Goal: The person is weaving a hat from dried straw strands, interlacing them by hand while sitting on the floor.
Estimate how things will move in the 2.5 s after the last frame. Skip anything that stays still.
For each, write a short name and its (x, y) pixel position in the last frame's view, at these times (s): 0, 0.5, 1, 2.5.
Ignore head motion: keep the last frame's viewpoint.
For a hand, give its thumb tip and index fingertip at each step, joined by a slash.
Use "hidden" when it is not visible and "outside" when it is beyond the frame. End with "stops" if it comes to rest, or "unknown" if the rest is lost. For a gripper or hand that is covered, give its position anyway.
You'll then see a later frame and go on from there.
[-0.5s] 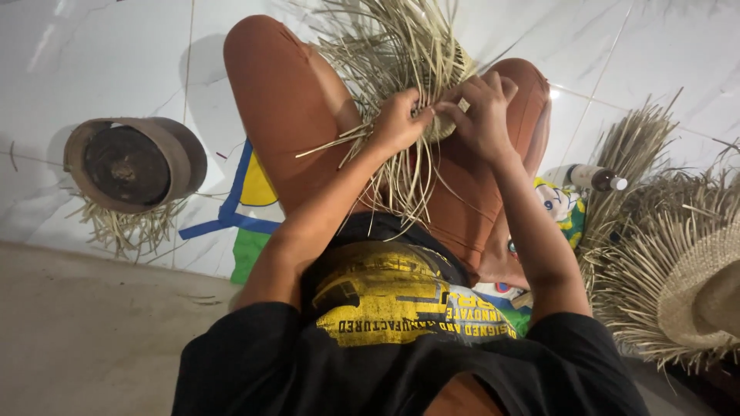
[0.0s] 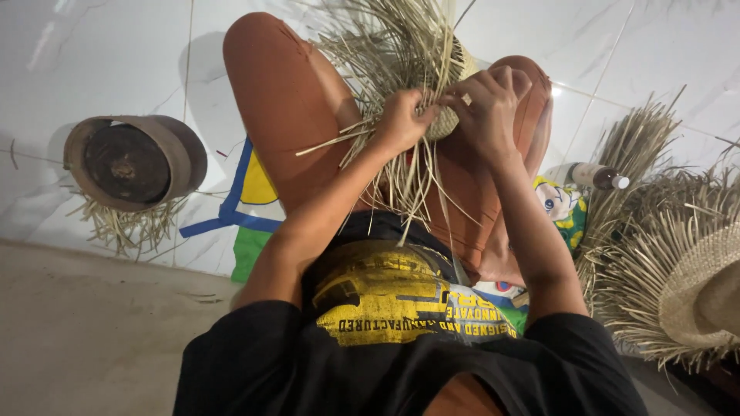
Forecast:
right hand: (446, 94)/(449, 97) (445, 97)/(449, 98) (444, 105)/(453, 104) (453, 114)/(453, 121)

